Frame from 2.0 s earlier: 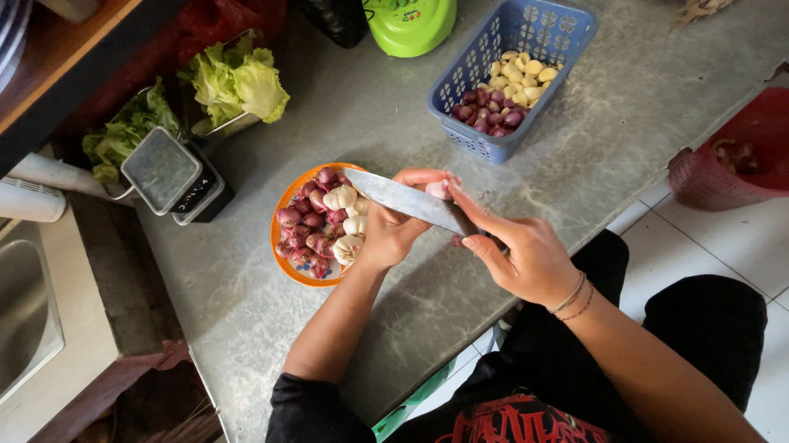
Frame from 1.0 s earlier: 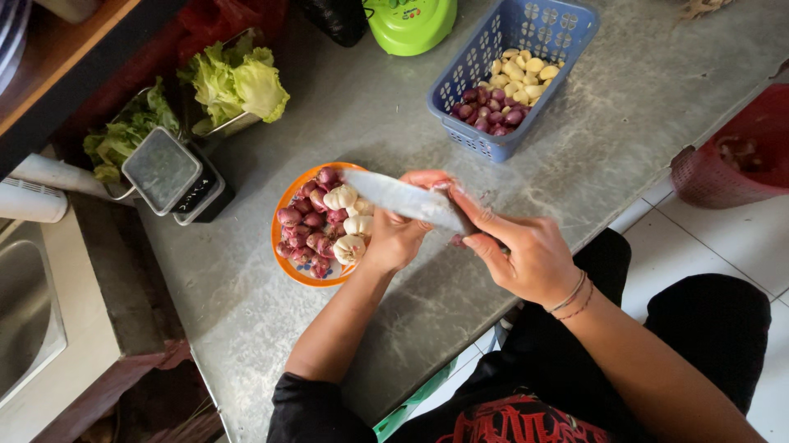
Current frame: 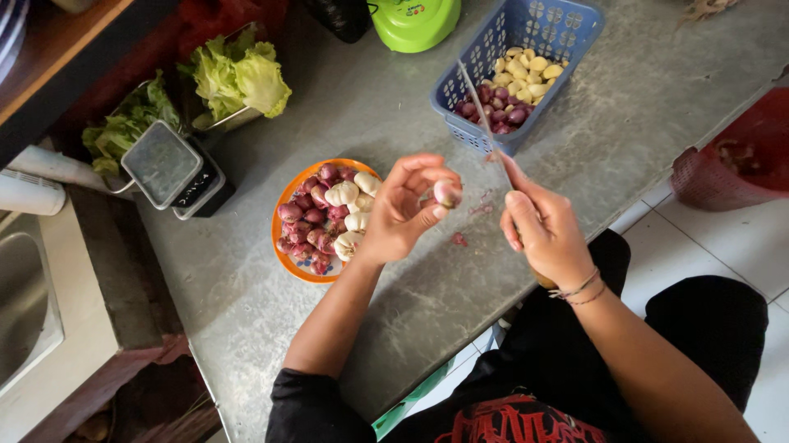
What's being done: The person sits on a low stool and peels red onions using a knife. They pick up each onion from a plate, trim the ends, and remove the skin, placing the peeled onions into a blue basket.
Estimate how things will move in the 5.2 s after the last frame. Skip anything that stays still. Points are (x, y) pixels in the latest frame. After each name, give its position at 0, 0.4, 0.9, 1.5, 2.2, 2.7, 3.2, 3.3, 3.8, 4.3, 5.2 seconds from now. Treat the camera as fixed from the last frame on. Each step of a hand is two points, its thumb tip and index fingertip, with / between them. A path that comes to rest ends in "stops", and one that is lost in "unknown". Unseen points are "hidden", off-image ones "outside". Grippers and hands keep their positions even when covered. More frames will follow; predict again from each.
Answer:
kitchen knife with wooden handle: (501, 166) (496, 198) (500, 185) (510, 209) (496, 207) (499, 210) (482, 227) (480, 228) (494, 216) (502, 196) (455, 220)
small pale pink onion: (448, 193) (445, 186) (424, 156) (438, 121) stops
small purple-red onion: hidden hidden hidden hidden (291, 194) (447, 207) (467, 205) (466, 203) (460, 202) (447, 195) (467, 200)
left hand: (447, 212)/(439, 164) (444, 205)/(437, 164) (433, 169)/(421, 138) (346, 168)/(347, 149) (279, 199)/(281, 182) (445, 225)/(450, 185) (469, 231)/(466, 187) (467, 228)/(462, 186) (469, 221)/(461, 187) (450, 209)/(452, 174) (466, 219)/(470, 192)
right hand: (507, 200)/(491, 163) (494, 217)/(485, 162) (510, 211)/(493, 176) (512, 230)/(493, 202) (505, 233)/(488, 217) (520, 243)/(502, 191) (500, 251)/(491, 201) (498, 253)/(491, 203) (508, 229)/(496, 222) (513, 218)/(504, 174) (476, 237)/(470, 194)

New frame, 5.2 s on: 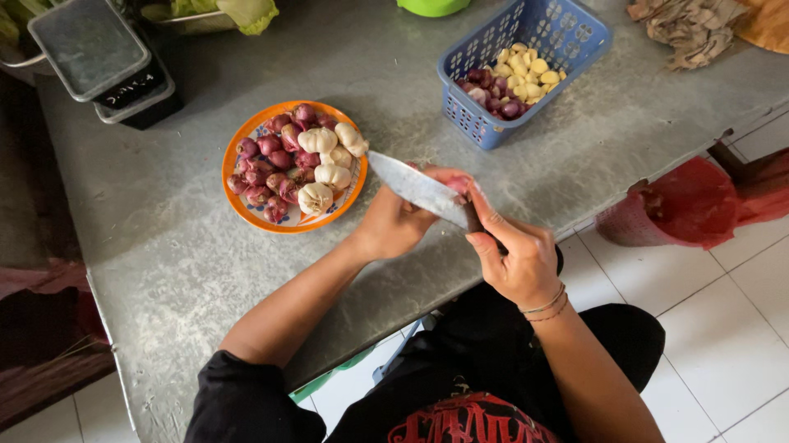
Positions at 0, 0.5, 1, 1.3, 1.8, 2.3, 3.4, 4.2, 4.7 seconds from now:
kitchen knife with wooden handle: (450, 207) (456, 205) (482, 197) (481, 200) (442, 202) (483, 171) (464, 194) (461, 189) (437, 188)
small purple-red onion: (457, 187) (457, 184) (447, 176) (445, 185) (448, 182) (444, 184) (434, 191) (440, 187) (443, 179)
left hand: (451, 206)/(463, 180) (451, 204)/(463, 185) (440, 189)/(451, 159) (438, 191)/(452, 169) (442, 214)/(454, 172) (434, 192)/(455, 167) (427, 185)/(447, 171) (438, 202)/(448, 171) (438, 203)/(448, 168)
right hand: (467, 229)/(473, 183) (472, 229)/(478, 187) (489, 205)/(477, 183) (488, 223)/(488, 164) (470, 232)/(467, 180) (490, 199)/(472, 199) (471, 210)/(462, 203) (475, 214)/(467, 172) (457, 219)/(458, 175)

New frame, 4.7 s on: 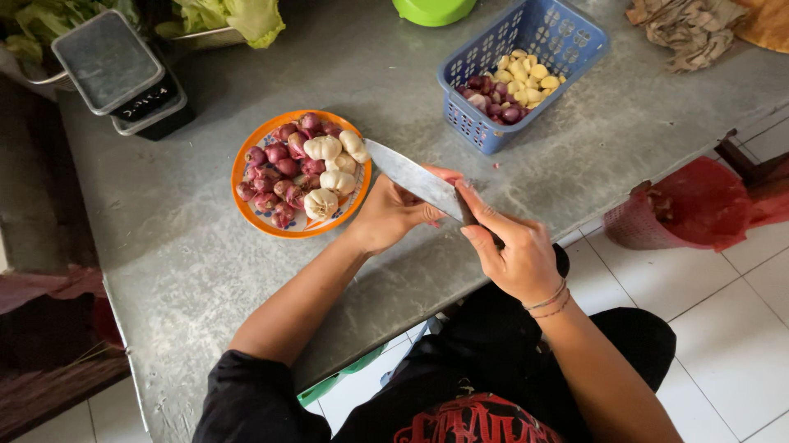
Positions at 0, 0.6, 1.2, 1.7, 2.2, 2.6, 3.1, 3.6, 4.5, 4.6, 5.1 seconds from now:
kitchen knife with wooden handle: (444, 197) (444, 195) (443, 206) (439, 204) (487, 172) (438, 200) (444, 193) (428, 189) (442, 178) (469, 180) (449, 183)
small purple-red onion: (450, 188) (449, 185) (452, 188) (448, 192) (445, 178) (442, 179) (437, 176) (434, 175) (424, 176) stops
left hand: (445, 211)/(454, 178) (445, 208)/(453, 178) (445, 218)/(458, 177) (441, 217)/(454, 184) (444, 202)/(447, 162) (442, 209)/(449, 169) (434, 201)/(436, 167) (432, 200)/(431, 168) (430, 193)/(433, 167) (430, 190)/(433, 164) (428, 187)/(428, 153)
right hand: (463, 227)/(464, 184) (466, 224)/(464, 183) (470, 235)/(467, 185) (466, 232)/(461, 189) (498, 206)/(487, 160) (466, 230)/(463, 170) (470, 221)/(467, 163) (461, 218)/(452, 169) (465, 208)/(453, 168) (477, 199)/(461, 163) (470, 214)/(469, 154)

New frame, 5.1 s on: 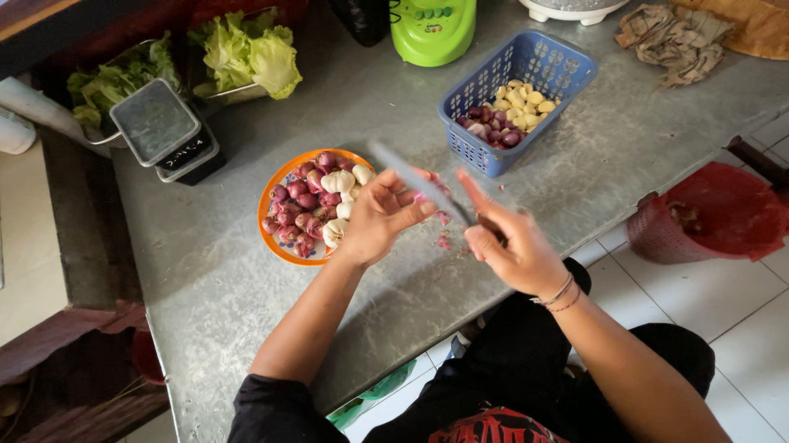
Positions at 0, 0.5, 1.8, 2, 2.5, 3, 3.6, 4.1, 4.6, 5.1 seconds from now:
kitchen knife with wooden handle: (446, 203) (433, 211) (449, 195) (472, 198) (440, 203) (425, 215) (427, 214) (432, 220) (467, 212) (482, 212)
left hand: (429, 209)/(427, 178) (430, 214)/(427, 182) (427, 210)/(431, 182) (426, 208)/(431, 179) (430, 212)/(430, 175) (431, 209)/(438, 179) stops
right hand: (468, 230)/(462, 176) (454, 236)/(451, 185) (469, 220)/(458, 182) (476, 220)/(464, 176) (464, 234)/(458, 186) (452, 241)/(447, 189) (459, 239)/(454, 191) (460, 246)/(452, 196) (472, 228)/(464, 218) (480, 228)/(471, 175)

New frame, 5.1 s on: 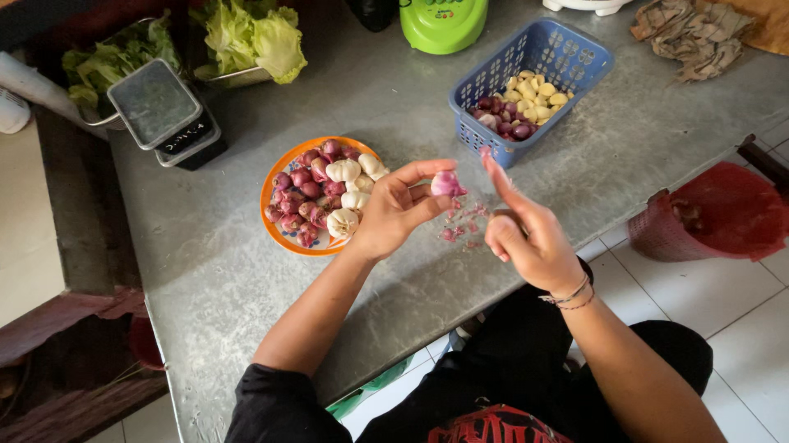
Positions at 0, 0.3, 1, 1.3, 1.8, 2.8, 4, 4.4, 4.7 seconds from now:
kitchen knife with wooden handle: (493, 203) (446, 203) (460, 208) (482, 196) (475, 190) (481, 189) (450, 196) (489, 205) (452, 208)
small purple-red onion: (445, 185) (451, 185) (448, 185) (448, 187) (441, 185) (432, 172) (447, 186) (453, 196) (454, 194)
left hand: (447, 203)/(451, 169) (452, 213)/(452, 173) (445, 204)/(449, 169) (445, 205)/(450, 173) (436, 184)/(444, 173) (415, 167)/(430, 153) (453, 210)/(455, 187) (453, 211)/(455, 181) (456, 218)/(450, 186)
right hand: (492, 220)/(483, 165) (473, 225)/(466, 174) (481, 230)/(469, 172) (485, 213)/(468, 178) (483, 213)/(467, 182) (486, 211)/(476, 179) (473, 226)/(468, 186) (497, 224)/(484, 176) (477, 238)/(471, 186)

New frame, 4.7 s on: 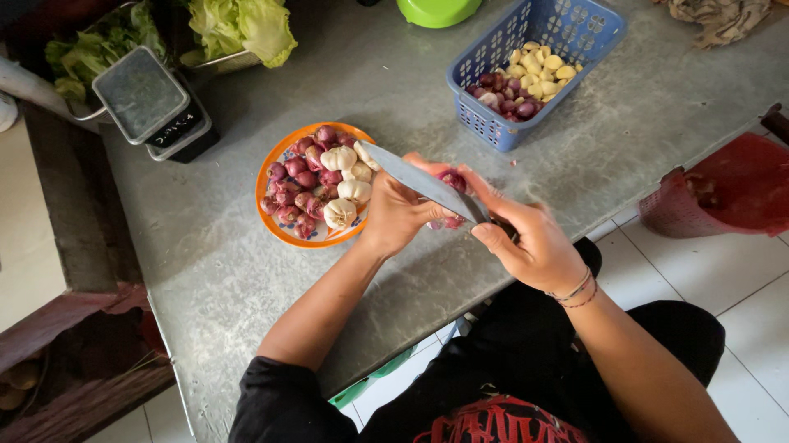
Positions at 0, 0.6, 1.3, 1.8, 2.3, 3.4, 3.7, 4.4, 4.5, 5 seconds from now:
kitchen knife with wooden handle: (449, 198) (474, 192) (505, 199) (557, 209) (538, 211) (521, 228) (493, 228) (484, 240) (483, 241) (531, 216)
small purple-red onion: (451, 182) (447, 184) (418, 139) hidden hidden hidden hidden hidden hidden hidden
red onion with papery skin: hidden hidden hidden hidden hidden (503, 179) (508, 194) (497, 214) (496, 216) (502, 209)
left hand: (454, 207)/(447, 174) (450, 201)/(444, 171) (422, 143)/(415, 125) (475, 102)/(464, 88) (275, 175)/(277, 155) (491, 205)/(505, 157) (502, 227)/(516, 174) (488, 240)/(516, 198) (483, 239)/(514, 198) (504, 232)/(514, 190)
right hand: (475, 229)/(467, 174) (484, 211)/(472, 171) (515, 218)/(511, 167) (565, 231)/(544, 200) (548, 233)/(523, 198) (543, 259)/(553, 190) (520, 260)/(536, 187) (516, 268)/(515, 210) (516, 268)/(516, 211) (539, 246)/(517, 208)

